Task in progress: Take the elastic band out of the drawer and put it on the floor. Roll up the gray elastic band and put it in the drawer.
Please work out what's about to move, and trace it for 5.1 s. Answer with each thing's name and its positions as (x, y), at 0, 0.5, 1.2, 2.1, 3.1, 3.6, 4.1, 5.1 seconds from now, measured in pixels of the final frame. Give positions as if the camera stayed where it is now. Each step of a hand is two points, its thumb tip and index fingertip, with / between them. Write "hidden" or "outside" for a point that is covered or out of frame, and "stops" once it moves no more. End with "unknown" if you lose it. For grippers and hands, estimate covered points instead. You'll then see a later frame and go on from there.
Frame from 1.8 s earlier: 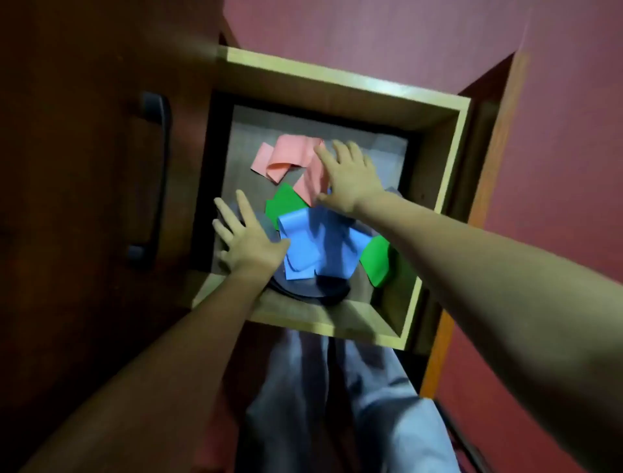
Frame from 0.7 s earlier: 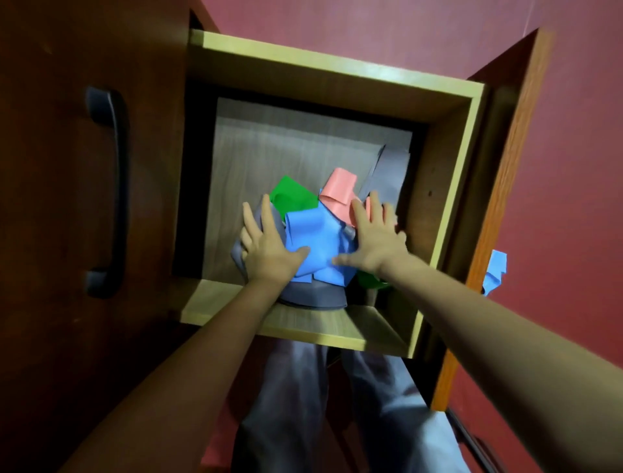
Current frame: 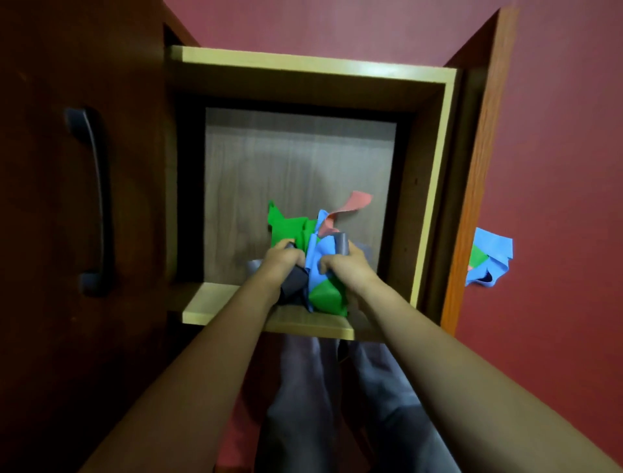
bunch of blue and green elastic bands: (313, 261) (376, 292) outside (527, 254) (510, 258) stops
bunch of gray elastic bands: (294, 283) (328, 322) (615, 398) (459, 286) (452, 282) (502, 277) (479, 260) (484, 261)
pink elastic band: (343, 210) (395, 193) outside (559, 248) (547, 263) stops
left hand: (301, 260)/(307, 247) (351, 297)/(383, 288) outside (487, 244)/(492, 206) (432, 274)/(427, 264) (483, 264)/(473, 268) (451, 220)/(462, 226) (439, 217)/(461, 227)
right hand: (321, 270)/(323, 252) (379, 305)/(382, 272) outside (546, 272)/(570, 255) (433, 277)/(440, 284) (473, 259)/(476, 258) (467, 225)/(467, 226) (455, 259)/(455, 235)

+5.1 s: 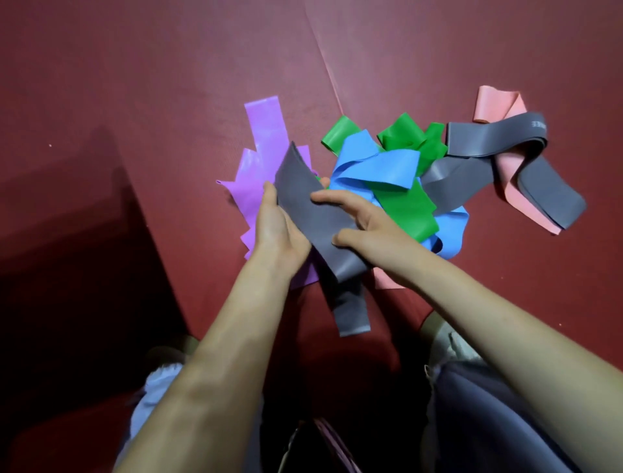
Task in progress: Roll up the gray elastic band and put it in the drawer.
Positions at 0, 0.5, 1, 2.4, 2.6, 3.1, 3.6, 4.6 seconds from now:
bunch of gray elastic bands: (323, 224) (313, 209) (390, 224) (339, 212) (366, 214) (364, 218) (362, 207) (363, 206)
left hand: (271, 179)/(317, 177) (296, 144)/(312, 145) (365, 168)/(381, 171) (299, 160)/(311, 159) (340, 162)/(347, 156) (348, 175)/(343, 170) (332, 153)/(341, 156) (322, 139)/(360, 151)
right hand: (335, 244)/(306, 197) (327, 247)/(335, 229) (408, 204)/(392, 199) (418, 132)/(427, 138) (403, 140)/(413, 144) (396, 177)/(369, 139) (385, 145)/(378, 151) (324, 161)/(343, 127)

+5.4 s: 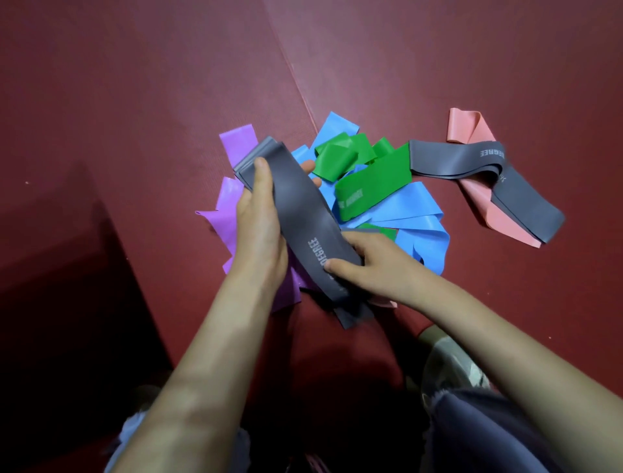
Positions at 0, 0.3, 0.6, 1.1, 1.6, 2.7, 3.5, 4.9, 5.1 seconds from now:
bunch of gray elastic bands: (307, 224) (323, 247) (353, 240) (356, 242) (349, 241) (351, 227) (418, 129) hidden hidden
gray elastic band with white lettering: (489, 164) (489, 164) (489, 164) (498, 166) (496, 182) (349, 199) hidden hidden hidden
left hand: (264, 155)/(305, 159) (275, 155)/(313, 164) (333, 173)/(365, 192) (338, 177)/(371, 195) (323, 175)/(362, 188) (306, 164)/(348, 167) outside unknown
right hand: (320, 262)/(323, 262) (329, 267)/(325, 264) (394, 226)/(370, 216) (419, 165)/(417, 156) (442, 140)/(429, 132) (349, 163)/(353, 144) outside unknown

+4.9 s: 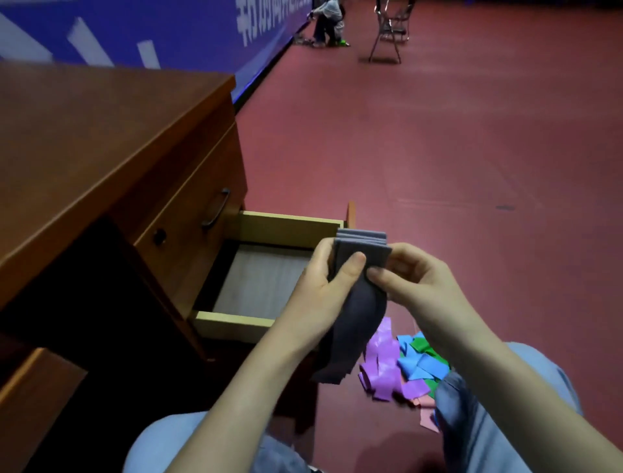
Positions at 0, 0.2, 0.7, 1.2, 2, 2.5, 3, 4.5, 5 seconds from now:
bunch of gray elastic bands: (355, 302) (344, 326) (399, 399) (431, 428) (400, 390) (414, 392) (424, 437) (230, 296) (230, 298)
left hand: (369, 249)/(371, 247) (345, 276)/(353, 266) (367, 326)/(378, 313) (347, 300)/(405, 340) (367, 307)/(369, 309) (333, 327)/(373, 354) (369, 351)/(373, 344) unknown
right hand: (363, 274)/(365, 260) (359, 252)/(359, 240) (390, 339)/(380, 339) (388, 355)/(384, 339) (364, 346)/(361, 316) (387, 326)/(392, 305) (392, 400)/(382, 361) (229, 306)/(226, 299) unknown

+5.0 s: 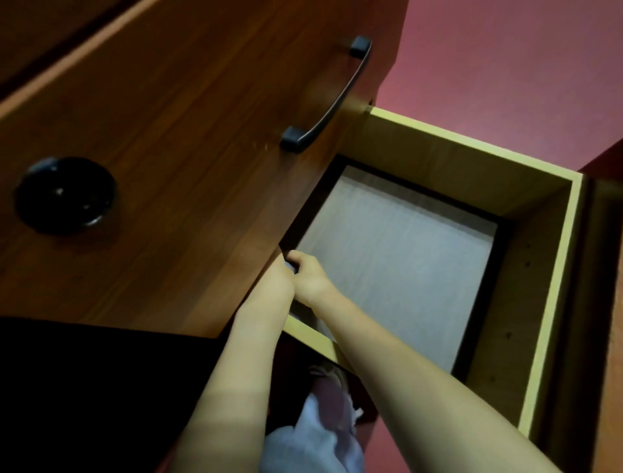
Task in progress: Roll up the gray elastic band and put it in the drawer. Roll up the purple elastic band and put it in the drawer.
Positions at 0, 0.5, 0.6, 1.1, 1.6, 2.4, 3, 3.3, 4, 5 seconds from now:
bunch of gray elastic bands: (309, 278) (308, 279) (320, 284) (323, 289) (482, 399) hidden hidden hidden hidden hidden
bunch of purple elastic bands: (489, 389) (489, 389) (489, 389) (489, 389) (489, 389) (489, 389) (507, 396) (535, 428) (501, 415) (483, 388)

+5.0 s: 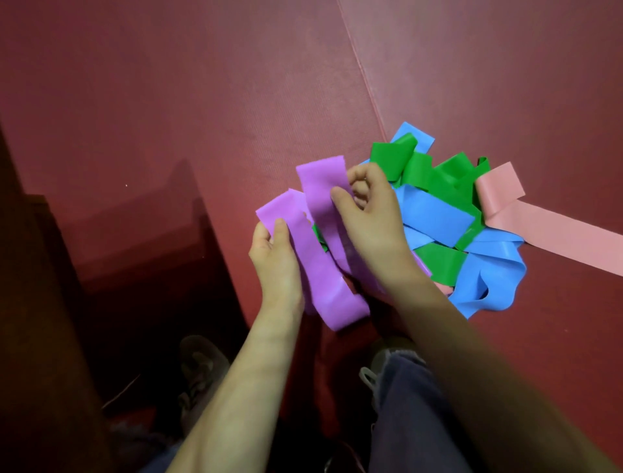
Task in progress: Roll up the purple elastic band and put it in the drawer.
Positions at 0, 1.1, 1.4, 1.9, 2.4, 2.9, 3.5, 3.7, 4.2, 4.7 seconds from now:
bunch of purple elastic bands: (313, 258) (297, 233) (288, 248) (337, 288) (333, 307) (323, 275) (321, 243) (323, 247) (288, 233) (294, 246)
left hand: (281, 220)/(289, 216) (264, 183)/(285, 182) (252, 202)/(267, 196) (316, 254)/(326, 254) (307, 269)/(308, 260) (283, 237)/(291, 234) (283, 194)/(316, 194) (296, 192)/(316, 198) (239, 209)/(254, 212) (242, 210)/(255, 203)
right hand: (334, 190)/(342, 186) (335, 279)/(344, 287) (322, 298)/(322, 283) (335, 207)/(319, 194) (264, 236)/(297, 214) (336, 154)/(334, 172) (307, 186)/(316, 176) (309, 187)/(319, 173) (309, 244)/(317, 249) (322, 256)/(315, 253)

